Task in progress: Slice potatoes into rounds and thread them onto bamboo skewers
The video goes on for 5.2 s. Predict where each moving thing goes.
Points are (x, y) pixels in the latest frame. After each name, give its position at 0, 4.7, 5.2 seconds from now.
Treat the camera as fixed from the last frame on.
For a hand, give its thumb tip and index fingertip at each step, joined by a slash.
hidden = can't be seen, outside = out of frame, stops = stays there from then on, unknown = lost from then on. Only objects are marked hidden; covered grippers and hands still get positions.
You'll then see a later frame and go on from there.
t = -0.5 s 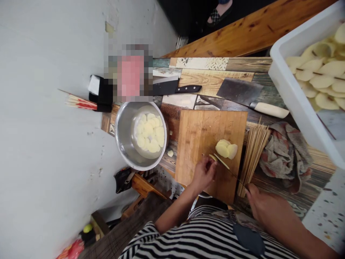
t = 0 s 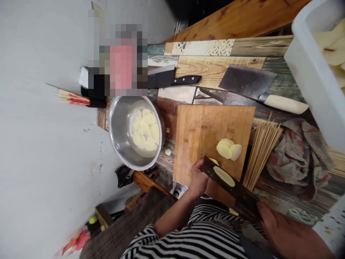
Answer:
dark cleaver with brown wooden handle: (229, 185) hidden (224, 178)
peeled potato piece: (213, 162) (210, 160) (208, 156)
left hand: (219, 166)/(211, 169) (213, 162)/(211, 168) (216, 155)/(212, 165)

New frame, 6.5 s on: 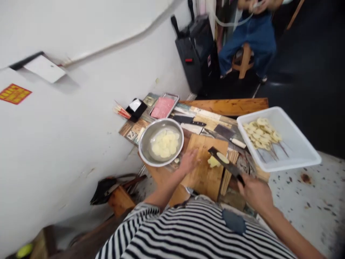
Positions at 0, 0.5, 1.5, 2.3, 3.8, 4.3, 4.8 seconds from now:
dark cleaver with brown wooden handle: (225, 163) (239, 175) (216, 168) (214, 167) hidden (222, 172) (224, 171)
left hand: (200, 159)/(197, 154) (222, 167)/(215, 161) unknown
right hand: (241, 182)/(241, 182) (255, 200)/(255, 198) (226, 183)/(231, 183) (219, 179)/(218, 173) unknown

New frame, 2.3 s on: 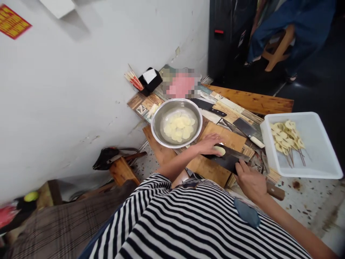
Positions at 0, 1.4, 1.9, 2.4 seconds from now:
dark cleaver with brown wooden handle: (232, 159) hidden (238, 166) (239, 165)
left hand: (221, 155)/(225, 142) (179, 126)/(175, 123) (188, 134)/(184, 126) (181, 131)/(177, 126)

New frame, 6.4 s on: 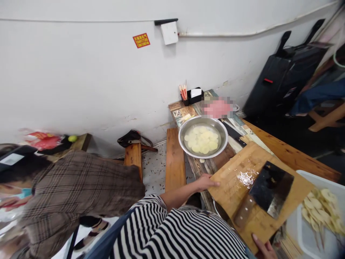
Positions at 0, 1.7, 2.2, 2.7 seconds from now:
dark cleaver with brown wooden handle: (269, 191) hidden hidden outside
wooden cutting board: (260, 194) hidden hidden outside
white plastic tub of potato skewers: (321, 216) (336, 223) outside (254, 145)
left hand: (221, 185)/(220, 183) (303, 220)/(299, 212) (299, 191)/(302, 185) (228, 149)/(231, 145)

